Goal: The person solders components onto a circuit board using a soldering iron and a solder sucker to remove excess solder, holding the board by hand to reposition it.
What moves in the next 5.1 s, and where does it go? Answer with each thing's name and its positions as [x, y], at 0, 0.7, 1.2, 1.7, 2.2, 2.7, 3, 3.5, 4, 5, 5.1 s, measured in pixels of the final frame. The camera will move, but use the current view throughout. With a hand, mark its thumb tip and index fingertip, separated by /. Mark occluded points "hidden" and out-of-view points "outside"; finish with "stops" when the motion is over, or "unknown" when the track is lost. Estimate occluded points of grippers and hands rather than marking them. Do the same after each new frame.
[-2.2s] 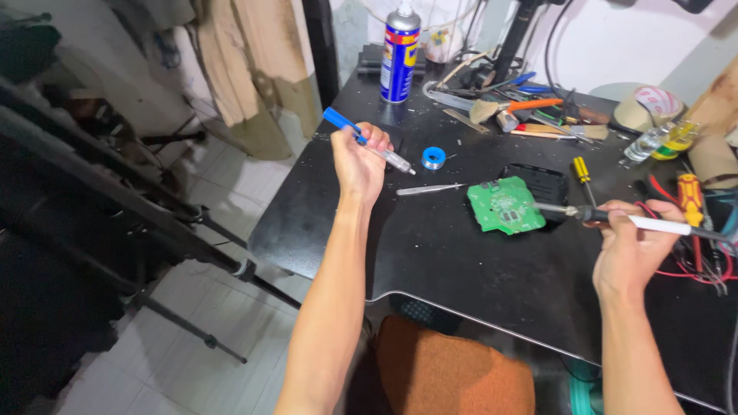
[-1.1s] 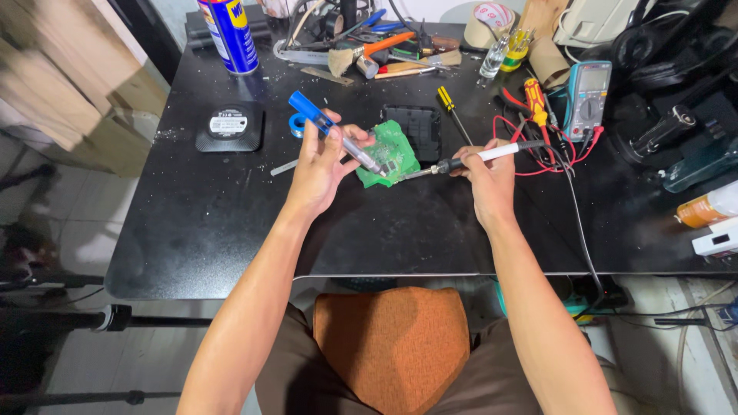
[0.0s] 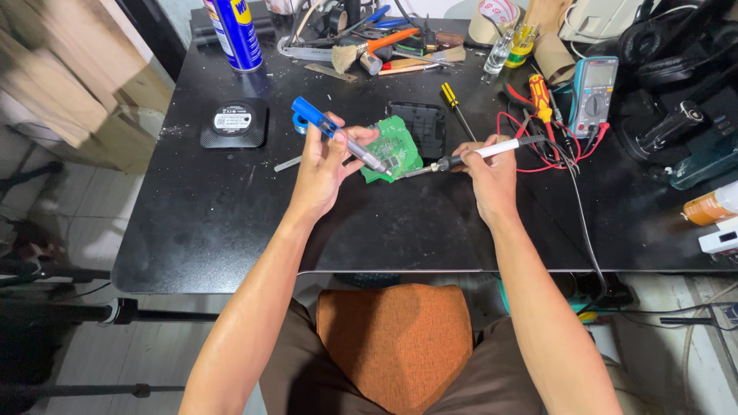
blue and silver solder sucker: [341, 136] [306, 130] [296, 128] [288, 123] [319, 118] [352, 106] [330, 132] [329, 146] [325, 142] [310, 116] [309, 119]
white-handled soldering iron: [461, 159] [445, 117] [429, 108] [420, 115] [451, 102] [458, 104] [470, 98] [477, 98] [471, 94] [453, 122] [452, 134]
green circuit board: [390, 150] [390, 150] [390, 150] [390, 150] [390, 150] [392, 134] [382, 135] [381, 142] [374, 148] stops
open black plastic case half: [420, 128] [420, 128] [420, 128] [420, 128] [420, 128] [420, 128] [430, 124] stops
left hand: [339, 131]/[340, 123] [293, 117]/[303, 111] [286, 118]/[292, 115] [279, 115]/[279, 114] [347, 108]/[329, 111] [382, 110]/[363, 91] [356, 126]/[340, 113] [352, 141]/[345, 129] [343, 139]/[337, 128] [299, 97]/[312, 90] [295, 103]/[306, 82]
right hand: [467, 152]/[485, 148] [457, 112]/[466, 101] [438, 93]/[447, 90] [426, 101]/[438, 98] [439, 100]/[441, 91] [450, 120]/[448, 95] [464, 115]/[463, 90] [468, 111]/[469, 89] [461, 104]/[463, 83] [478, 109]/[461, 111] [476, 113]/[463, 119]

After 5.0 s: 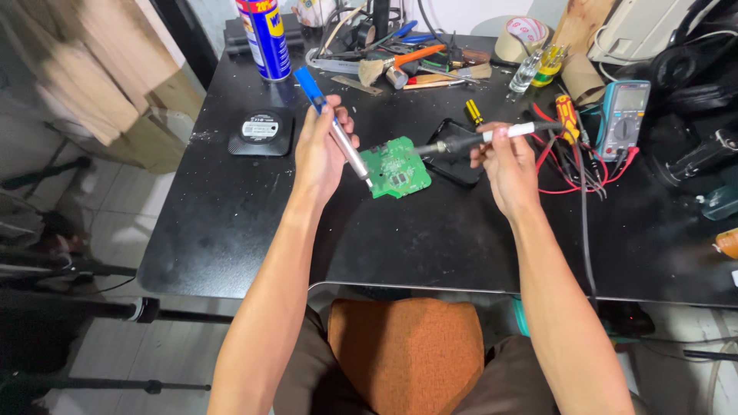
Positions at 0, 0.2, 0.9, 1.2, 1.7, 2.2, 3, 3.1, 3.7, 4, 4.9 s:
blue and silver solder sucker: [334, 127] [334, 130] [346, 136] [343, 140] [344, 138] [346, 143] [345, 156] [345, 156] [344, 158] [345, 159] [349, 173]
white-handled soldering iron: [475, 139] [474, 152] [468, 159] [468, 160] [465, 162] stops
left hand: [326, 108]/[338, 102] [321, 114]/[333, 94] [330, 125]/[337, 117] [335, 129]/[341, 122] [337, 130]/[340, 122] [339, 134]/[343, 124] [338, 149]/[338, 133] [339, 151]/[339, 136] [340, 153]/[339, 144] [341, 156]/[340, 147] [355, 172]/[346, 164]
right hand: [501, 128]/[484, 129] [499, 132]/[485, 137] [467, 156]/[479, 147] stops

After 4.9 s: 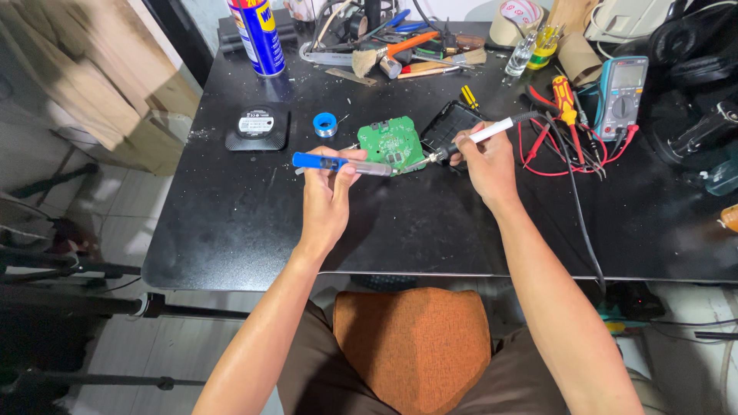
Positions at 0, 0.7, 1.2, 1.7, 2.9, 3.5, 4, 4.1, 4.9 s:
blue and silver solder sucker: [344, 165] [349, 174] [353, 177] [358, 174] [309, 111] [382, 143] [373, 150] [371, 152] [382, 126]
white-handled soldering iron: [457, 146] [456, 147] [456, 146] [457, 146] [411, 128] [452, 124] [479, 111] [479, 107] [530, 101]
green circuit board: [391, 145] [391, 145] [391, 145] [391, 145] [364, 126] [399, 153] [406, 174] [406, 178] [421, 183]
open black plastic case half: [450, 130] [450, 130] [450, 130] [450, 130] [450, 130] [443, 125] [422, 114] stops
left hand: [349, 164]/[340, 157] [358, 174]/[347, 166] [364, 178]/[351, 170] [369, 178]/[362, 167] [278, 75]/[300, 97] [411, 160]/[400, 128] [409, 168]/[392, 135] [407, 171]/[391, 138] [406, 124]/[385, 120]
right hand: [463, 138]/[473, 134] [461, 138]/[473, 133] [461, 138]/[472, 133] [461, 138]/[472, 134] [412, 161]/[404, 137] [436, 165]/[441, 125] [463, 140]/[471, 105] [462, 139]/[471, 105] [546, 98]/[534, 83]

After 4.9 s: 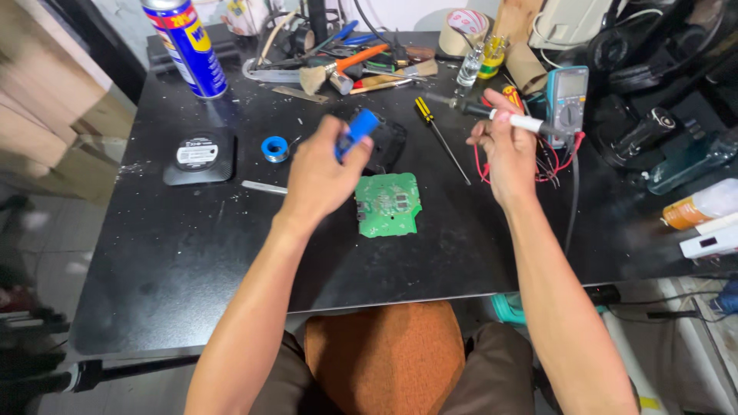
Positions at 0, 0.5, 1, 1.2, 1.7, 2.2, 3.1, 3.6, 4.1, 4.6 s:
blue and silver solder sucker: [340, 148] [335, 138] [357, 156] [357, 155] [356, 155] [359, 159] [360, 160] [360, 161] [362, 161] [371, 179]
white-handled soldering iron: [487, 112] [477, 156] [472, 161] [470, 163] [466, 161] stops
left hand: [366, 145]/[343, 140] [327, 128]/[335, 112] [355, 151]/[357, 139] [357, 152]/[357, 141] [356, 154]/[358, 140] [362, 158]/[362, 144] [365, 160]/[364, 147] [364, 160]/[364, 149] [365, 163]/[364, 149] [381, 185]/[380, 172]
right hand: [502, 110]/[489, 94] [498, 136]/[519, 117] [486, 142]/[498, 127] [484, 143]/[497, 128] [480, 143]/[499, 125] stops

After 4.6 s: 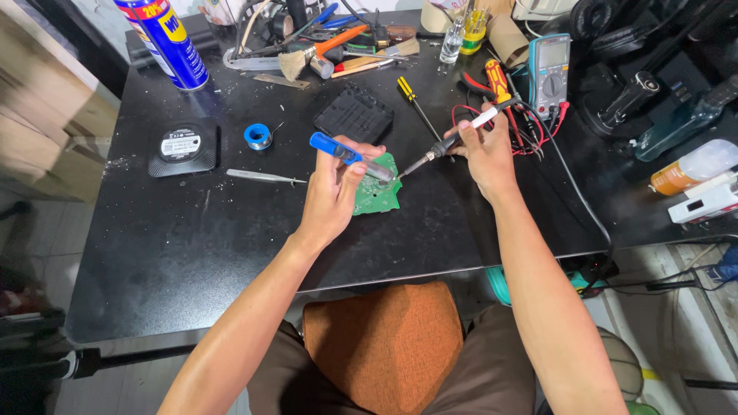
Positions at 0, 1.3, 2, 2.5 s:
blue and silver solder sucker: [353, 158] [373, 177] [391, 194] [361, 171]
left hand: [363, 163]/[362, 151] [389, 184]/[385, 170] [403, 208]/[401, 185] [375, 172]/[377, 161]

